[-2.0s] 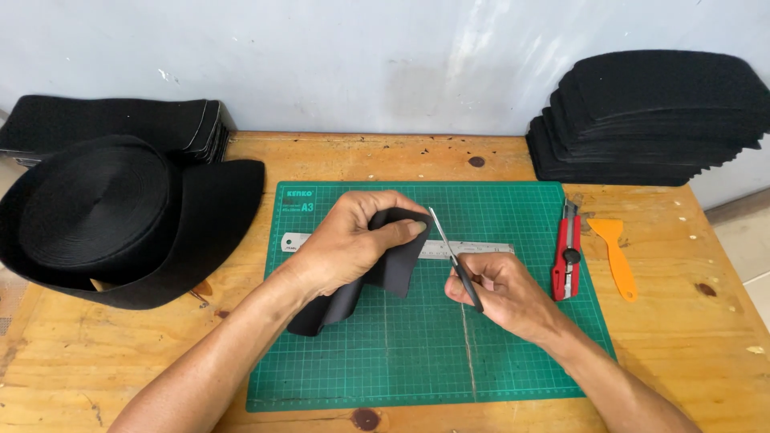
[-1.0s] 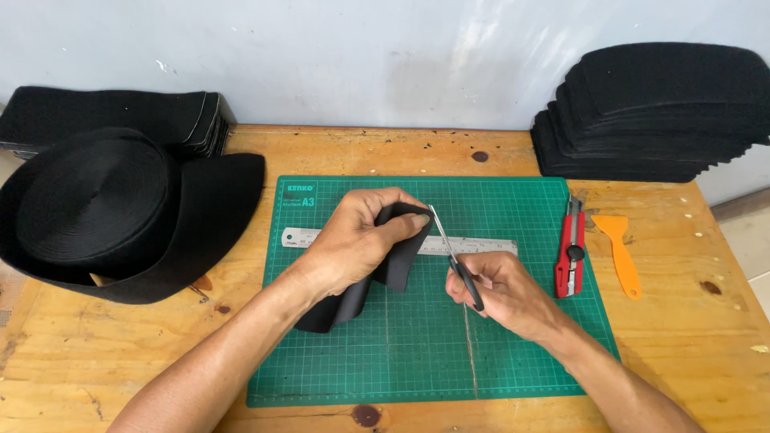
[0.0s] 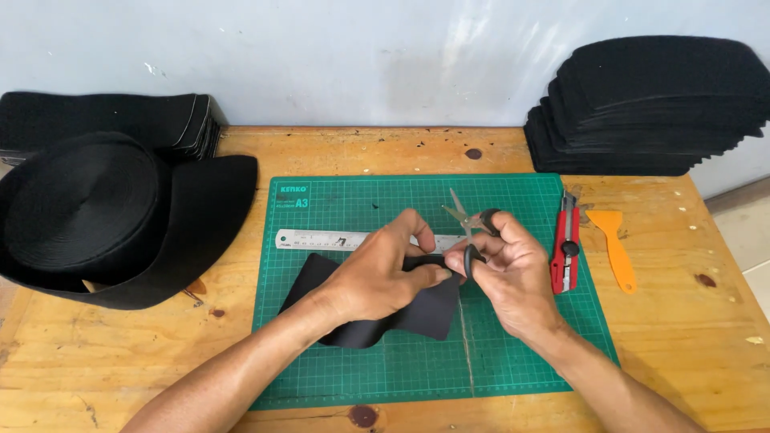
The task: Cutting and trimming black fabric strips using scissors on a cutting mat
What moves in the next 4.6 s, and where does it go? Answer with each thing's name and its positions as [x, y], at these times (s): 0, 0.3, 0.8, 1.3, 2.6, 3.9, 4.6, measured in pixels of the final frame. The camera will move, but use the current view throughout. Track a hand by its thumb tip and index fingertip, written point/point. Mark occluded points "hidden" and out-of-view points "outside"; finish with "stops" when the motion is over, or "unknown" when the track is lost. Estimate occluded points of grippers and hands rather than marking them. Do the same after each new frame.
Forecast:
black fabric strip: [385, 318] [387, 280] [396, 287] [351, 278] [319, 275] [289, 262] [324, 267]
black-handled scissors: [468, 226] [488, 217] [466, 227] [525, 196] [500, 220] [453, 238] [488, 218]
left hand: [442, 278]/[433, 252] [421, 220]/[420, 205] [420, 222]/[425, 224] [387, 214]/[390, 218] [364, 233]/[368, 186] [418, 243]/[411, 225] [345, 199]/[350, 152]
right hand: [448, 257]/[466, 223] [462, 244]/[480, 215] [446, 260]/[468, 228] [501, 213]/[513, 211] [493, 247]/[520, 234] [468, 259]/[476, 244] [487, 248]/[484, 241]

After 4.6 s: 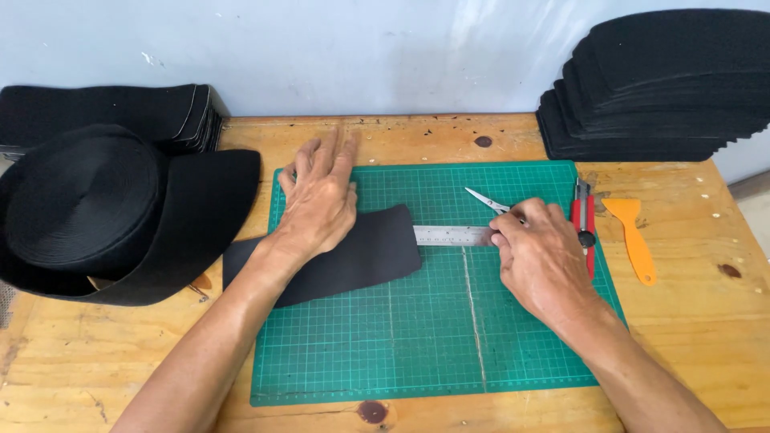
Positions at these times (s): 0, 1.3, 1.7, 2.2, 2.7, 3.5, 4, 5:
black fabric strip: [331, 261] [435, 209] [441, 201] [416, 202] [401, 215] [406, 250] [419, 255] [418, 250]
black-handled scissors: [499, 208] hidden hidden [530, 210] [512, 212] [509, 204] [481, 225] [495, 214]
steel ruler: [431, 236] [431, 236] [431, 236] [431, 236] [431, 236] [466, 248] [300, 215] [300, 215]
red utility knife: [584, 226] [584, 226] [584, 226] [584, 226] [584, 226] [601, 204] [592, 231] [592, 231]
left hand: [351, 191]/[356, 142] [357, 192]/[369, 176] [343, 186]/[353, 161] [358, 159]/[345, 144] [355, 148]/[343, 148] [403, 180]/[378, 146] [419, 187]/[393, 162] [418, 193]/[399, 167]
right hand: [498, 240]/[495, 232] [537, 200]/[532, 222] [541, 195]/[535, 214] [500, 249]/[495, 260] [531, 210]/[541, 198] [520, 227]/[531, 205] [473, 243]/[476, 262] [478, 241]/[472, 244]

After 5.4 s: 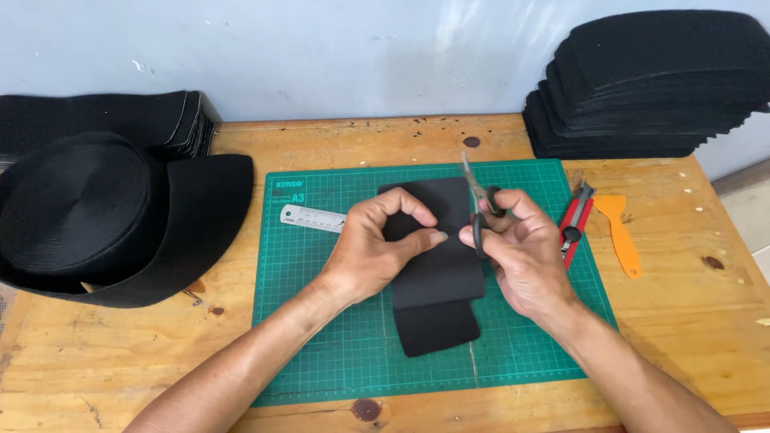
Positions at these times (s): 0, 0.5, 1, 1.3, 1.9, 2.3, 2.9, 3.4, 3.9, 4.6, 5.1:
black fabric strip: [433, 267] [392, 240] [351, 238] [332, 286] [356, 262] [404, 256] [406, 259] [411, 247] [419, 261] [436, 234] [439, 239]
black-handled scissors: [479, 200] [557, 158] [500, 187] [476, 209] [482, 197] [502, 178] [525, 176] [519, 170] [525, 170] [516, 172] [535, 163]
left hand: [441, 233]/[435, 218] [358, 176]/[358, 171] [363, 177]/[400, 206] [411, 202]/[444, 247] [413, 189]/[457, 244] [401, 236]/[411, 217] [396, 226]/[404, 238] [384, 196]/[388, 205] [415, 231]/[425, 244] [424, 222]/[425, 225] [409, 217]/[429, 209]
right hand: [464, 229]/[485, 206] [518, 181]/[542, 172] [473, 223]/[503, 191] [449, 252]/[487, 203] [463, 231]/[491, 193] [485, 212]/[516, 172] [489, 205]/[516, 175] [500, 198]/[529, 166] [507, 206]/[533, 165] [491, 201]/[512, 183] [504, 192]/[530, 176]

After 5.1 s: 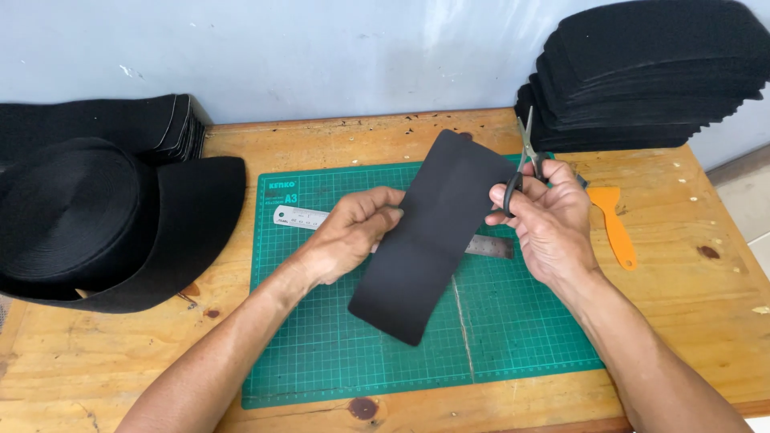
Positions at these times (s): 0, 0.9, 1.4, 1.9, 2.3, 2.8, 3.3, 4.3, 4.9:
black fabric strip: [432, 236] [421, 235] [425, 221] [413, 234] [418, 220] [419, 213] [423, 181] [372, 193] [396, 242]
black-handled scissors: [526, 158] [517, 164] [531, 156] [522, 160] [529, 155] [534, 152] [543, 149] [480, 191] [455, 226]
left hand: [402, 214]/[421, 207] [379, 165]/[396, 185] [379, 172]/[390, 188] [389, 210]/[395, 201] [364, 174]/[375, 186] [358, 178]/[363, 177] [362, 189]/[354, 165] [327, 140]/[328, 142] [402, 195]/[409, 190]
right hand: [496, 187]/[522, 170] [487, 198]/[514, 178] [500, 192]/[529, 171] [496, 192]/[524, 170] [504, 184]/[532, 165] [507, 182]/[536, 165] [514, 180]/[542, 164] [468, 226]/[478, 206] [450, 250]/[458, 261]

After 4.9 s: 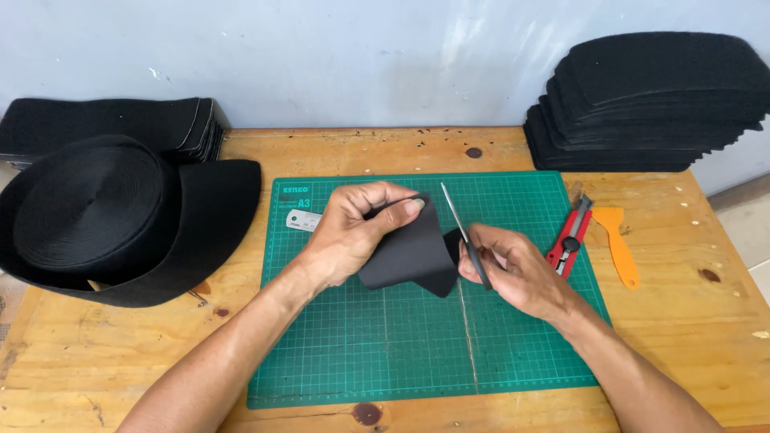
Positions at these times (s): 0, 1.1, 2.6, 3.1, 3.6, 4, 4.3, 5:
black fabric strip: [409, 250] [408, 268] [404, 270] [403, 270] [402, 271] [400, 270] stops
black-handled scissors: [466, 238] [455, 242] [453, 244] stops
right hand: [460, 261]/[467, 272] [446, 268]/[463, 281] [442, 274]/[468, 285] [446, 271]/[471, 283] [442, 274]/[468, 283] [446, 272]/[470, 281] [441, 278]/[469, 285] [447, 275]/[473, 288]

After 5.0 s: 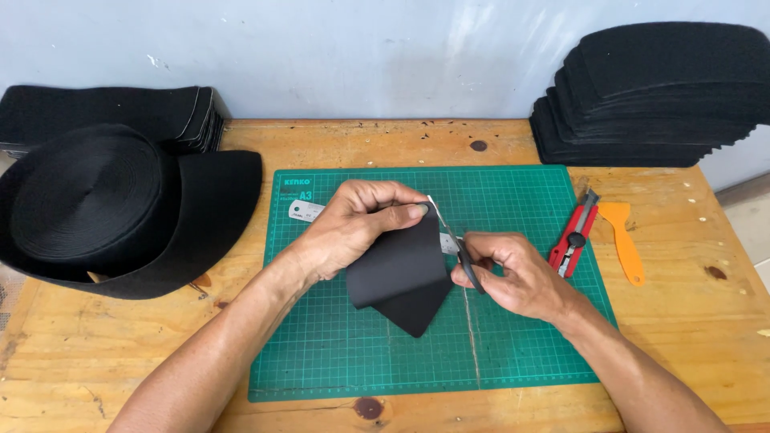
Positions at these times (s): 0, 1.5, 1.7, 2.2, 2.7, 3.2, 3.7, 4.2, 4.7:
black fabric strip: [398, 266] [408, 213] [407, 211] [376, 234] [350, 267] [355, 269] [357, 277] [359, 282] [361, 285]
black-handled scissors: [457, 243] [477, 209] [473, 209] [484, 226] [465, 249] [459, 249] stops
left hand: [421, 211]/[431, 208] [315, 131]/[342, 130] [340, 135]/[348, 133] [374, 162]/[371, 161] [400, 205]/[394, 198] [404, 208]/[398, 206] [413, 215]/[410, 217] [416, 219]/[410, 225] [411, 220]/[408, 230]
right hand: [451, 270]/[477, 283] [468, 240]/[485, 216] [465, 243]/[482, 219] [473, 252]/[477, 251] [457, 278]/[482, 285] [451, 272]/[475, 287] [448, 274]/[474, 288] stops

